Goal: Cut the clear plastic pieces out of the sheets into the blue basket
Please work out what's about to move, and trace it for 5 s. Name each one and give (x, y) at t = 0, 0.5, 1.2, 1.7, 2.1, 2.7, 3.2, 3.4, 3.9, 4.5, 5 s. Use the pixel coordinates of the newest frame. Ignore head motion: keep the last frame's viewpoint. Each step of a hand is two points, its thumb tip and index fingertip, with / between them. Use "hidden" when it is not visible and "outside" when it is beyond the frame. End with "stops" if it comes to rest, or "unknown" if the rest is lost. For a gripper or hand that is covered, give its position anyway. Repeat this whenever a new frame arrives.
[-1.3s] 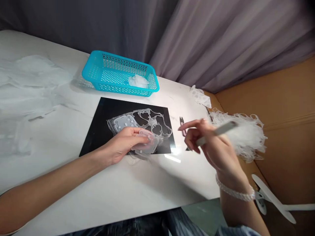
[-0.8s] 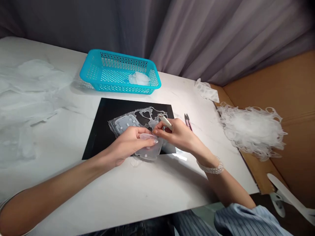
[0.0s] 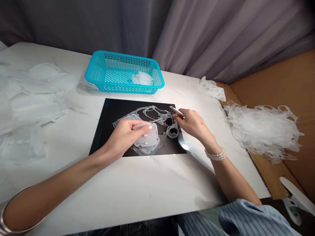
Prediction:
white craft knife: (177, 111) (172, 115) (175, 115) (184, 111) (186, 110) (169, 124) (191, 108) (197, 105) (186, 109) (177, 98) (187, 122)
clear plastic piece: (147, 135) (147, 133) (149, 130) (158, 121) (159, 119) (150, 127) (149, 127) (138, 107) (122, 75) stops
clear plastic sheet with cut-outs: (150, 122) (150, 122) (150, 122) (150, 122) (150, 122) (150, 122) (150, 122) (150, 122) (150, 122) (150, 125) (140, 125)
left hand: (154, 127)/(156, 128) (146, 120)/(153, 118) (144, 118)/(152, 117) (143, 119)/(149, 119) (147, 118)/(150, 117) (148, 116)/(153, 119) (147, 125)/(153, 120) (136, 99)/(141, 95) (122, 77)/(125, 67) (133, 111)/(132, 108) (130, 129)/(136, 130)
right hand: (174, 115)/(179, 121) (157, 128)/(159, 132) (158, 124)/(161, 129) (166, 116)/(167, 121) (167, 116)/(168, 120) (156, 128)/(156, 131) (175, 107)/(172, 119) (181, 99)/(174, 115) (178, 112)/(178, 120) (179, 103)/(177, 98) (189, 106)/(165, 122)

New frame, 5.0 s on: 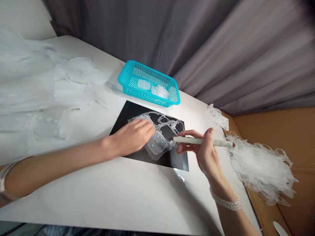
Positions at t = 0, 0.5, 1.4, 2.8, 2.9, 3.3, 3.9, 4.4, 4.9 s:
white craft knife: (202, 142) (177, 162) (171, 181) (221, 139) (228, 145) (220, 192) (171, 136) (191, 130) (186, 132)
clear plastic piece: (157, 144) (157, 144) (157, 144) (190, 131) (196, 135) (152, 151) (152, 157) (153, 150) (160, 142)
clear plastic sheet with cut-outs: (157, 132) (155, 130) (155, 130) (161, 131) (160, 132) (169, 127) stops
left hand: (145, 134)/(148, 136) (139, 162)/(153, 153) (135, 166)/(148, 152) (140, 167)/(150, 148) (142, 167)/(150, 148) (162, 128)/(165, 148) (157, 152)/(158, 145) (160, 143)/(155, 138) (154, 133)/(159, 132)
right hand: (207, 128)/(179, 136) (157, 151)/(154, 147) (157, 161)/(151, 157) (202, 132)/(201, 129) (210, 133)/(211, 130) (179, 176)/(162, 165) (158, 146)/(159, 153) (182, 135)/(181, 134) (168, 140)/(169, 143)

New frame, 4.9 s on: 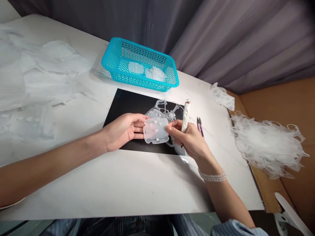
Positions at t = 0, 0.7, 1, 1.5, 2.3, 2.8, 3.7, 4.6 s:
white craft knife: (186, 117) (182, 120) (182, 121) (177, 120) (197, 123) (200, 123) (207, 116) (184, 129)
clear plastic piece: (156, 130) (158, 132) (158, 133) (158, 131) (167, 121) (155, 123) (137, 50) (139, 71)
left hand: (149, 121)/(155, 120) (154, 127)/(158, 126) (154, 129)/(159, 128) (154, 125)/(159, 124) (148, 111)/(156, 125) (149, 122)/(155, 119) (139, 60)/(144, 46) (147, 142)/(151, 128)
right hand: (166, 127)/(168, 130) (163, 130)/(167, 133) (167, 136)/(166, 135) (164, 125)/(168, 132) (173, 125)/(172, 129) (197, 124)/(190, 116) (206, 119)/(200, 115) (161, 123)/(160, 127)

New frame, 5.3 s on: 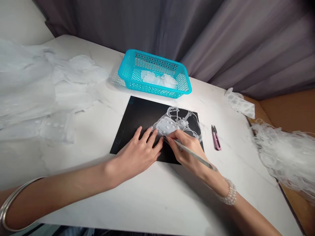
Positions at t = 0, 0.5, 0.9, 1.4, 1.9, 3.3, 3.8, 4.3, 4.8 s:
white craft knife: (192, 154) (191, 154) (191, 156) (177, 171) (269, 112) (182, 122) (187, 116) (187, 119) (179, 117)
clear plastic piece: (166, 127) (166, 127) (166, 127) (166, 127) (215, 107) (160, 140) (156, 133) (157, 141) (164, 141)
clear plastic sheet with cut-outs: (178, 125) (178, 125) (178, 124) (178, 123) (178, 127) (180, 128) (182, 135) (182, 135) (179, 133)
left hand: (158, 151)/(162, 138) (157, 153)/(161, 139) (159, 150)/(160, 136) (158, 152)/(155, 138) (155, 152)/(161, 135) (167, 135)/(164, 144) (164, 125)/(166, 129) (172, 140)/(166, 140) (182, 145)/(179, 149)
right hand: (170, 138)/(171, 143) (168, 139)/(166, 141) (168, 141)/(166, 142) (163, 144)/(156, 139) (233, 104)/(228, 102) (177, 129)/(176, 135) (172, 122)/(170, 128) (169, 130)/(171, 135) (179, 122)/(178, 128)

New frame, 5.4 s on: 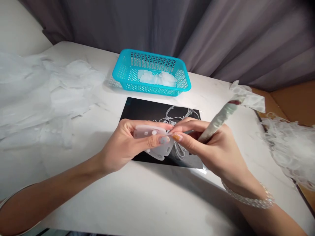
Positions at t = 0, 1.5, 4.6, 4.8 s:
white craft knife: (217, 123) (186, 119) (197, 93) (190, 97)
clear plastic piece: (154, 141) (157, 120) hidden hidden
left hand: (168, 136)/(169, 128) (149, 119)/(153, 108) unknown
right hand: (172, 132)/(169, 138) (167, 120)/(168, 134) (191, 96)/(199, 119) (177, 102)/(175, 116)

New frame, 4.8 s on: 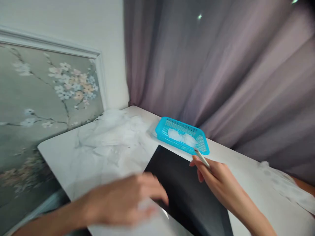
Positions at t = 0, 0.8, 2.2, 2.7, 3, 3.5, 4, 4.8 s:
white craft knife: (203, 159) (193, 154) outside (265, 144) (258, 125) (294, 128) outside (280, 133)
large clear molded plastic sheet: hidden (107, 108) (213, 188) (219, 192) (218, 201) (208, 175) (221, 200) (230, 206)
left hand: outside (103, 86)/(95, 93) (259, 116)/(238, 130) (237, 121)/(218, 132) (245, 129)/(223, 142) (224, 118)/(205, 129) (260, 129)/(243, 147) (228, 166)/(223, 169)
right hand: (194, 160)/(193, 170) (181, 153)/(182, 173) (275, 118)/(276, 137) (243, 137)/(262, 151) (252, 128)/(254, 138) (266, 126)/(275, 145) (275, 133)/(273, 158) (265, 125)/(264, 141)

